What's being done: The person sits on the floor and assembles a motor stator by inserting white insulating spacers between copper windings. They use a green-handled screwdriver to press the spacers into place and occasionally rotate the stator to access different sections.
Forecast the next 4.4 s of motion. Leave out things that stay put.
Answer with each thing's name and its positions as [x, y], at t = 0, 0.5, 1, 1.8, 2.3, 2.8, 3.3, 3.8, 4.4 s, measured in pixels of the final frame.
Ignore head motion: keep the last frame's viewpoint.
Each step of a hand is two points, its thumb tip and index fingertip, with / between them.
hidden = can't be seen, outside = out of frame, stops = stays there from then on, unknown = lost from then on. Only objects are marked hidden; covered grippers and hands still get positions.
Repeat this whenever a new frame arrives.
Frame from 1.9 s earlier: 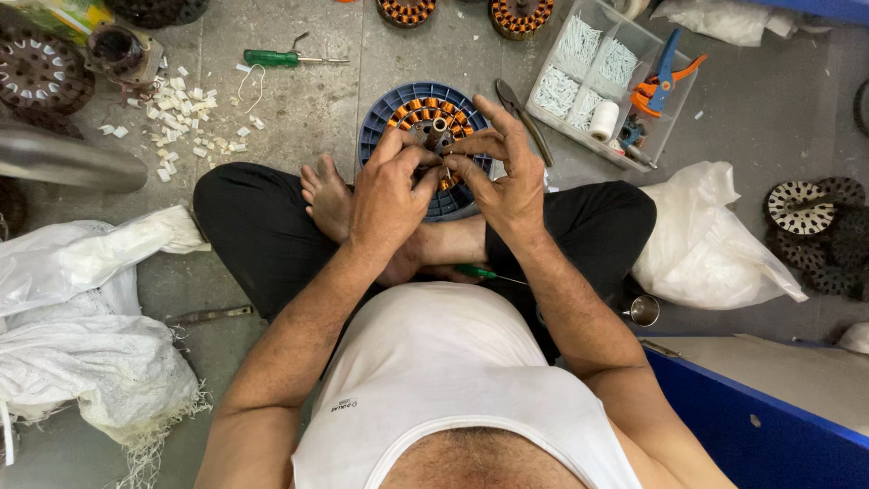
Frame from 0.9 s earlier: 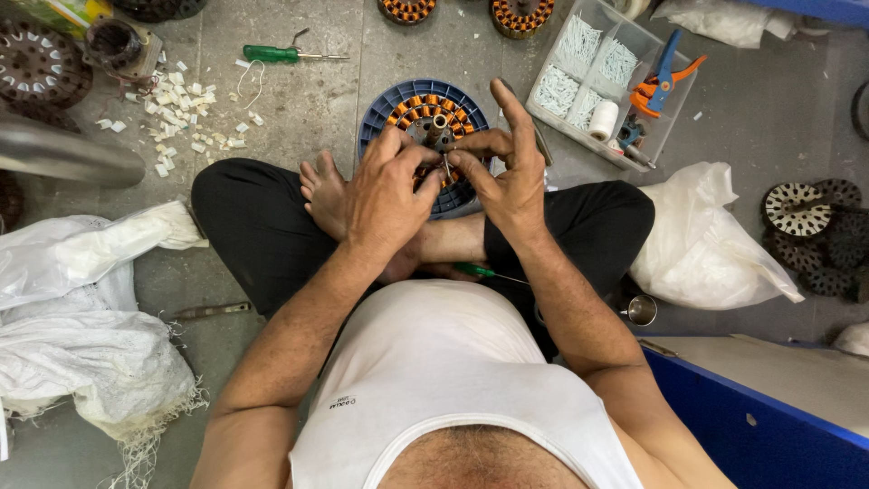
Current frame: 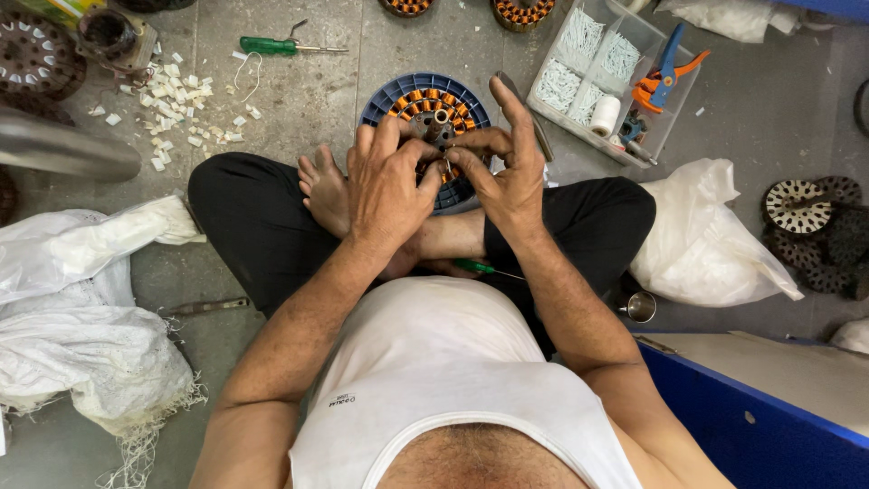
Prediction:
left hand: [437, 171]/[428, 157] [434, 163]/[428, 146] [444, 153]/[440, 144] [439, 149]/[432, 139] [434, 145]/[431, 139] [416, 144]/[414, 137] [436, 152]/[431, 143] [437, 152]/[433, 148] [414, 135]/[407, 130]
right hand: [449, 153]/[501, 82] [445, 157]/[493, 87] [443, 156]/[485, 84] [440, 166]/[465, 89] [443, 165]/[472, 80] [460, 158]/[499, 73] [446, 164]/[482, 87] [447, 161]/[480, 84] [545, 178]/[558, 147]

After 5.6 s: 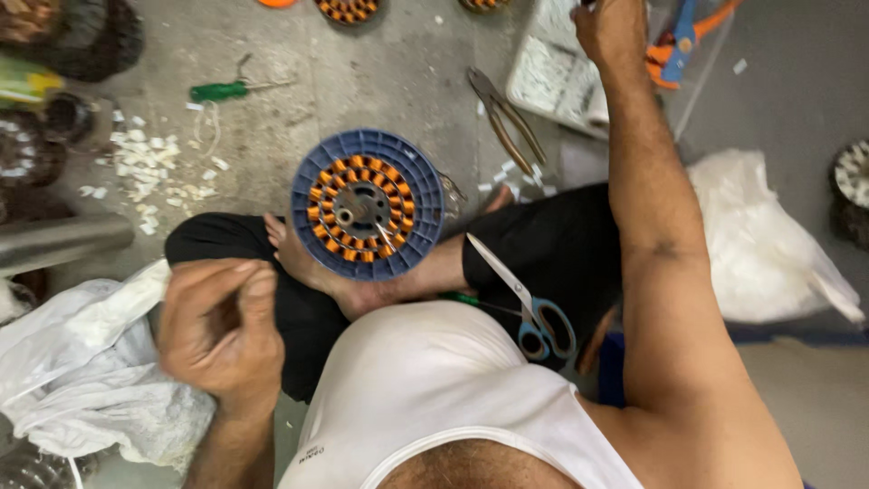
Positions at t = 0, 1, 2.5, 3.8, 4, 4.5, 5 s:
white insulating sleeve: hidden hidden [411, 207] [367, 199] [370, 198] [365, 198] [361, 198]
left hand: [265, 269]/[248, 265] [346, 257]/[332, 239] [363, 231]/[354, 220] [364, 220]/[358, 213] stops
right hand: [574, 13]/[588, 2] outside [407, 220]/[422, 173] [367, 207]/[381, 150] [371, 204]/[386, 146] [365, 202]/[376, 147] [362, 203]/[371, 143]

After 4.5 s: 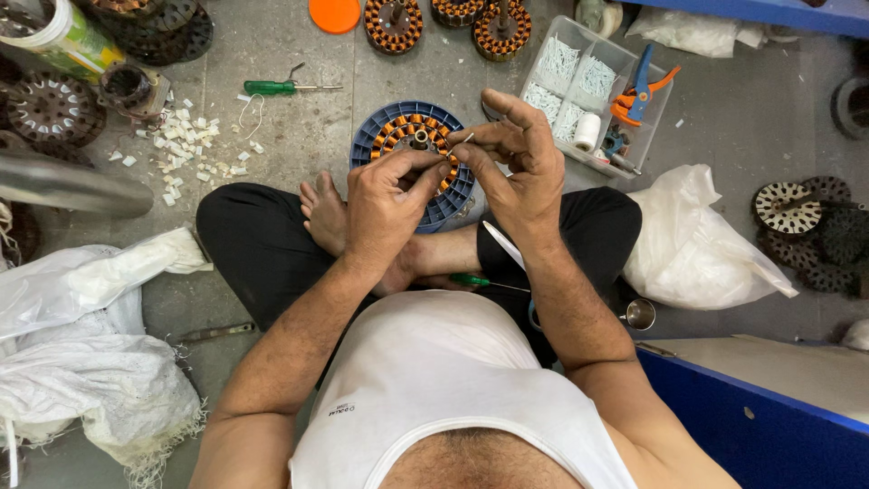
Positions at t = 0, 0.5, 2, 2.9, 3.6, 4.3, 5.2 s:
white insulating sleeve: [464, 140] [463, 138] [450, 150] hidden hidden hidden hidden
left hand: [446, 167]/[443, 159] [446, 167]/[443, 159] [439, 175]/[436, 166] [427, 178]/[428, 152] [431, 164]/[426, 154] [427, 163]/[424, 155] [428, 153]/[419, 133]
right hand: [459, 147]/[490, 94] [458, 147]/[489, 88] [448, 155]/[469, 95] [441, 171]/[460, 107] [419, 192]/[426, 120] [419, 190]/[441, 113] [493, 232]/[496, 199]

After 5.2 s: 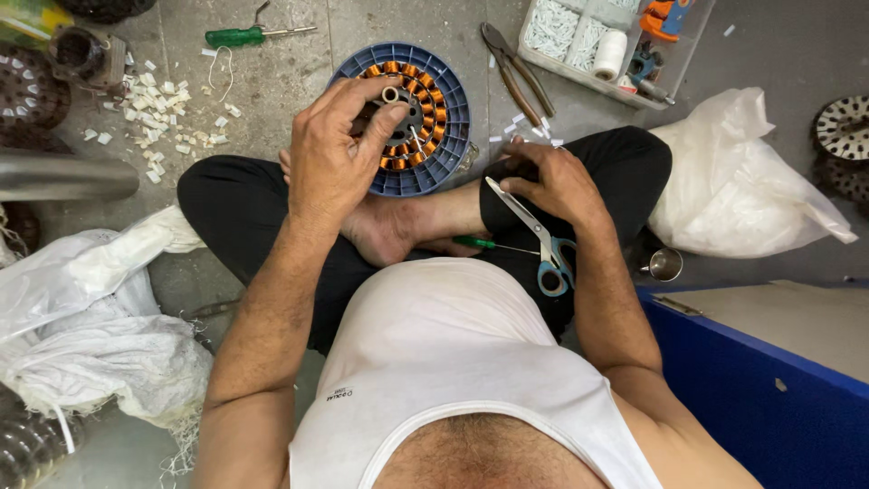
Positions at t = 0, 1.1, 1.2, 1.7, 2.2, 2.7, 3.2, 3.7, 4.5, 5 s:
left hand: [407, 108]/[395, 84] [316, 108]/[331, 113] [318, 111]/[333, 113] [320, 111]/[334, 110] [322, 105]/[334, 103] [328, 102]/[336, 101] [330, 103]/[334, 101] [367, 113]/[351, 77] [356, 107]/[337, 73] [307, 99]/[287, 83]
right hand: [503, 186]/[504, 147] [429, 132]/[428, 110] [431, 130]/[428, 110] [431, 122]/[428, 102] [435, 118]/[433, 82] [430, 112]/[438, 94] [443, 120]/[449, 102] [439, 117]/[443, 92] [429, 124]/[434, 106] [440, 119]/[444, 102]

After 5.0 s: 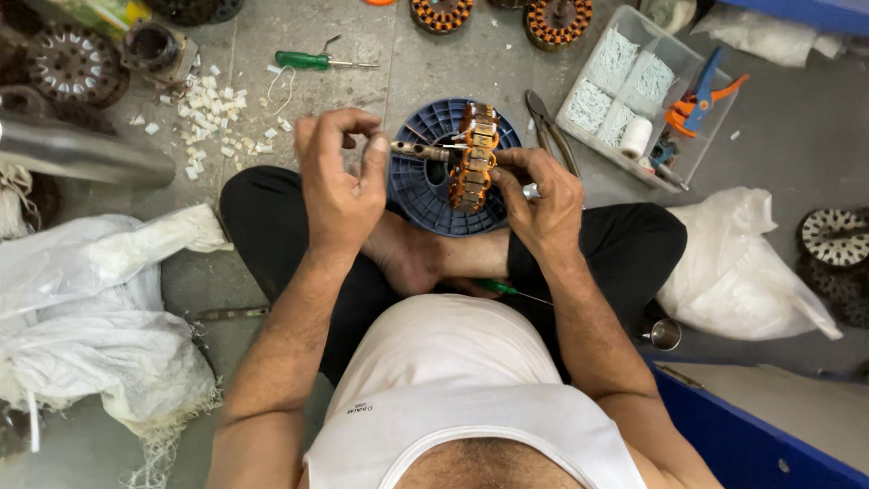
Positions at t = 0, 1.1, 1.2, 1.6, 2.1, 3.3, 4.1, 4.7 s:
long green-handled screwdriver: [512, 291] [512, 291] [512, 291] [512, 291] [512, 291] [590, 200] [544, 192] [559, 165]
left hand: [386, 135]/[375, 119] [446, 150]/[438, 140] [445, 147]/[436, 135] [400, 134]/[391, 129] [494, 208]/[507, 85] [480, 177]/[491, 105] [467, 174]/[490, 116] [467, 174]/[490, 118]
right hand: [496, 169]/[503, 156] [503, 161]/[510, 144] [502, 161]/[506, 152] [509, 163]/[512, 156] [512, 175]/[513, 159] [564, 214]/[578, 191] [507, 179]/[554, 174] [515, 171]/[565, 153]

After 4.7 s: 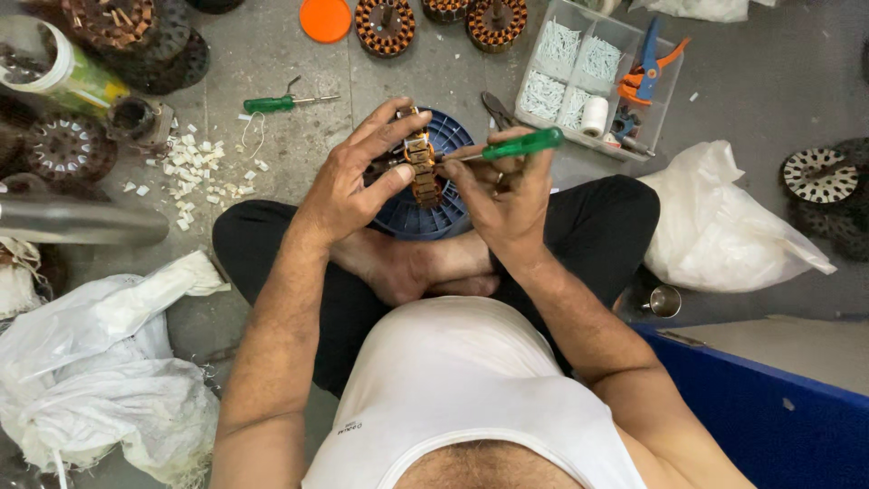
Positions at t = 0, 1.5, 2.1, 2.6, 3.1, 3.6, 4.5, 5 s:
long green-handled screwdriver: [496, 151] [465, 94] [417, 75] [454, 115] [458, 86] [464, 139] [517, 123] [493, 131]
left hand: [410, 174]/[423, 118] [427, 208]/[387, 135] [426, 212]/[397, 169] [425, 209]/[398, 168] [427, 204]/[400, 165] [428, 201]/[401, 159] [440, 228]/[403, 120] [447, 217]/[410, 121]
right hand: [457, 165]/[498, 139] [441, 135]/[460, 45] [418, 137]/[401, 46] [433, 149]/[440, 98] [437, 134]/[448, 68] [436, 157]/[456, 124] [529, 155]/[524, 126] [518, 162]/[515, 155]

